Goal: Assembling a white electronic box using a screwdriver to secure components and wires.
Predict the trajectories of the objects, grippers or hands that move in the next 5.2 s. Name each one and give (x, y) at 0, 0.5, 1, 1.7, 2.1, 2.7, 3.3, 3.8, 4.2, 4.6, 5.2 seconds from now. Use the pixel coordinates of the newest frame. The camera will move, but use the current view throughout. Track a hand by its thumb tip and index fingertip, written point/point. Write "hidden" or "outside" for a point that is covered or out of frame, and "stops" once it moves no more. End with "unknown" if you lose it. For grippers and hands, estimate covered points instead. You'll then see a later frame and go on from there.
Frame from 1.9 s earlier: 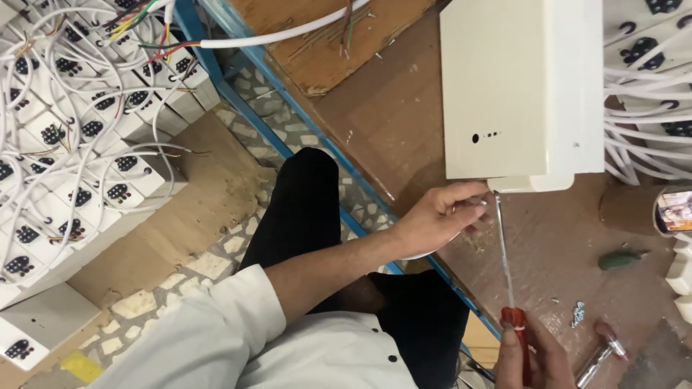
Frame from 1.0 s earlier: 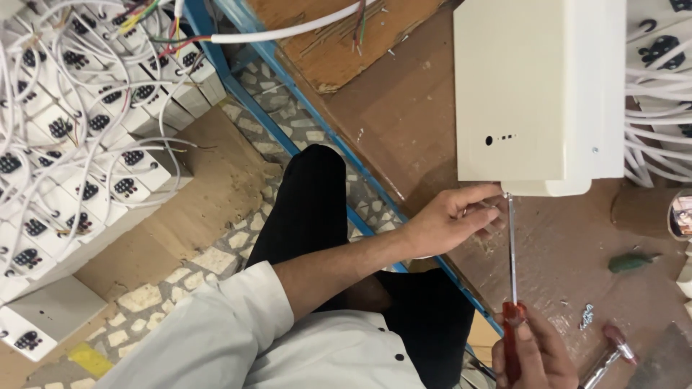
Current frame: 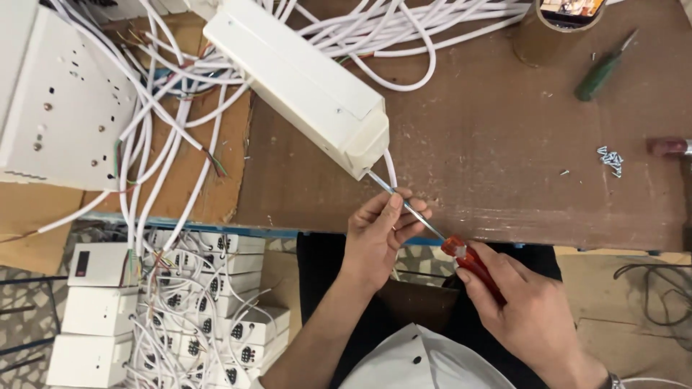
left hand: (393, 200)/(409, 195) (396, 201)/(412, 198) (393, 200)/(407, 198) (390, 197)/(404, 192) (386, 196)/(401, 190) (386, 193)/(399, 188) (385, 193)/(396, 188) (385, 192)/(396, 188) (387, 194)/(400, 191) (386, 192)/(400, 187) (384, 189)/(396, 184)
right hand: (463, 275)/(477, 243) (483, 263)/(467, 261) (475, 272)/(458, 262) (471, 280)/(455, 272) (463, 293)/(461, 267) (479, 276)/(454, 288) (481, 269)/(453, 286) (486, 261)/(475, 301) (470, 280)/(467, 260) (478, 272)/(458, 279) (484, 264)/(467, 276)

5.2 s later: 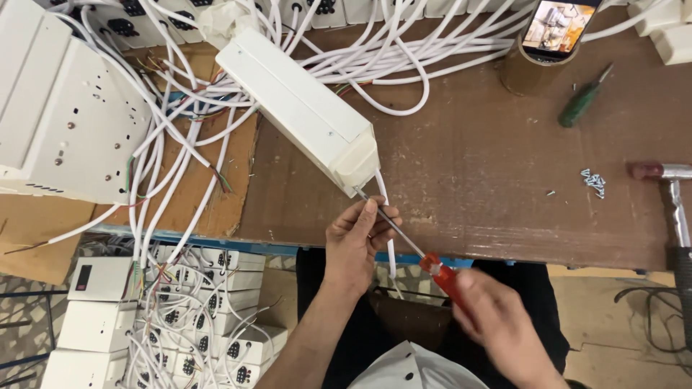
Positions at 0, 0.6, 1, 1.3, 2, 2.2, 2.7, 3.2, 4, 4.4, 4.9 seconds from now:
left hand: (369, 205)/(381, 201) (368, 208)/(381, 203) (368, 205)/(380, 202) (382, 217)/(395, 214) (413, 261)/(429, 250) (415, 267)/(434, 252) (433, 272)/(429, 262) (426, 272)/(430, 256) (421, 274)/(422, 254) (424, 265)/(421, 255) (423, 269)/(419, 259)
right hand: (467, 277)/(452, 288) (452, 284)/(442, 288) (465, 273)/(439, 304) (463, 273)/(438, 299) (466, 279)/(450, 306) (461, 278)/(450, 310) (445, 316)/(459, 291) (468, 286)/(448, 316) (464, 280)/(444, 317) (449, 305)/(443, 311) (441, 311)/(449, 285)

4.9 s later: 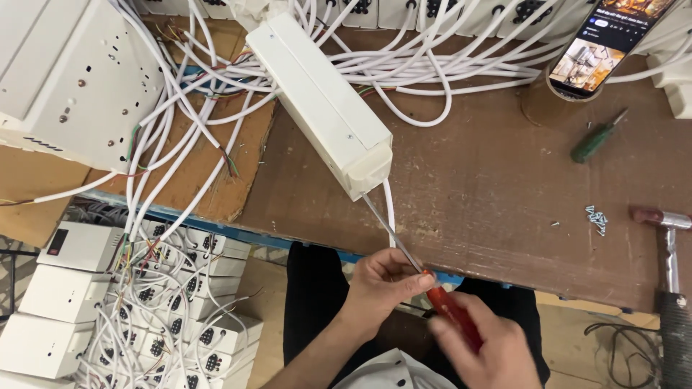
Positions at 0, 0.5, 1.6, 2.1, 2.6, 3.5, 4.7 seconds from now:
red-handled screwdriver: (419, 272) (421, 272) (417, 273) (416, 271) (413, 273) (413, 272) (404, 275)
left hand: (425, 279)/(423, 269) (416, 277)/(423, 256) (425, 275)/(420, 269) (417, 280)/(423, 255) (418, 273)/(422, 259) (418, 285)/(427, 262) (391, 245)/(393, 240)
right hand: (438, 323)/(449, 298) (458, 295)/(435, 325) (430, 321)/(446, 295) (450, 291)/(431, 318) (441, 308)/(424, 320) (445, 289)/(422, 311) (414, 311)/(427, 280)

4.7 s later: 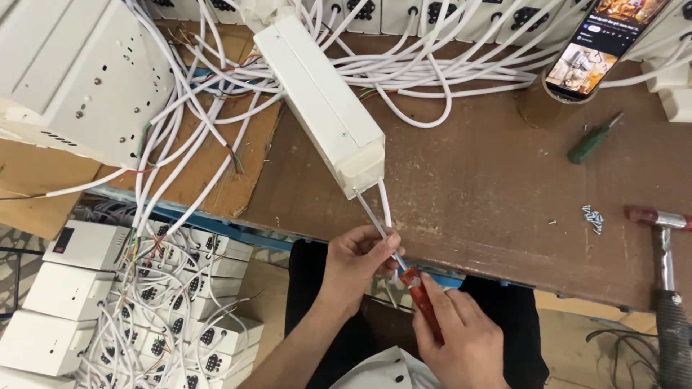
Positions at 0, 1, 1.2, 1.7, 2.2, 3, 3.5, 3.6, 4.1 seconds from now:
white electronic box: (320, 105) (322, 109) (330, 112) (330, 113) (329, 112) (331, 114) (331, 114) (331, 110) (324, 102)
left hand: (392, 240)/(394, 236) (304, 11)/outside (318, 23)/(298, 16) (314, 23)/(291, 29) (313, 25)/(290, 28) (315, 19)/(298, 16) (311, 38)/(293, 13) (309, 40)/(290, 13) (300, 33)/(284, 9)
right hand: (414, 304)/(427, 274) (412, 292)/(426, 271) (428, 285)/(416, 286) (423, 283)/(410, 293) (417, 293)/(411, 294) (428, 285)/(407, 291) (421, 290)/(412, 292) (421, 289)/(413, 289) (415, 284)/(419, 281)

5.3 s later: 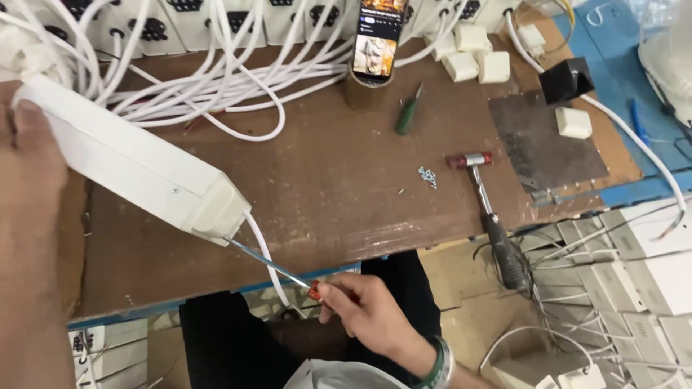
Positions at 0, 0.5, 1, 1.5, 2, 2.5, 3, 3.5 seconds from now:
left hand: (27, 113)/(27, 94) (23, 117)/(12, 94) (20, 126)/(11, 102) (24, 125)/(14, 99) (15, 125)/(6, 98) (19, 125)/(13, 102) (25, 126)/(14, 101) (25, 124)/(19, 102)
right hand: (325, 294)/(319, 298) (322, 293)/(318, 296) (319, 307)/(321, 299) (321, 303)/(319, 297) (316, 310)/(314, 295) (325, 297)/(317, 289) stops

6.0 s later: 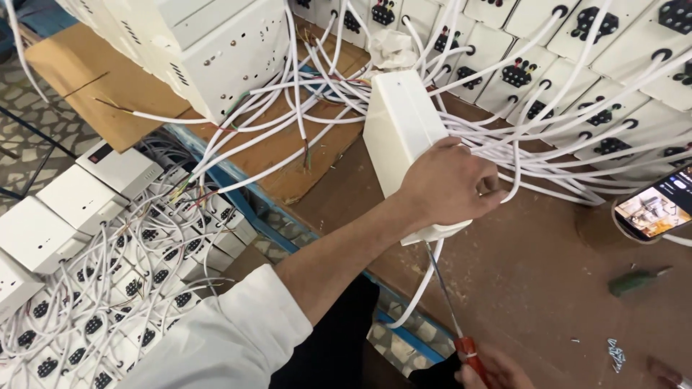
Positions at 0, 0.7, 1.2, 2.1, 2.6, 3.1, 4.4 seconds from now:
red-handled screwdriver: hidden hidden (494, 355) (447, 337) (453, 341) (452, 334) (463, 353)
white electronic box: (411, 146) (419, 150) (413, 148) (420, 167) (420, 167) (420, 167) (428, 178)
left hand: (501, 199)/(484, 197) (517, 205)/(496, 200) (521, 198)/(505, 180) (444, 307)/(446, 314) (438, 289)/(444, 293) (432, 277)/(444, 281) (414, 212)/(471, 187)

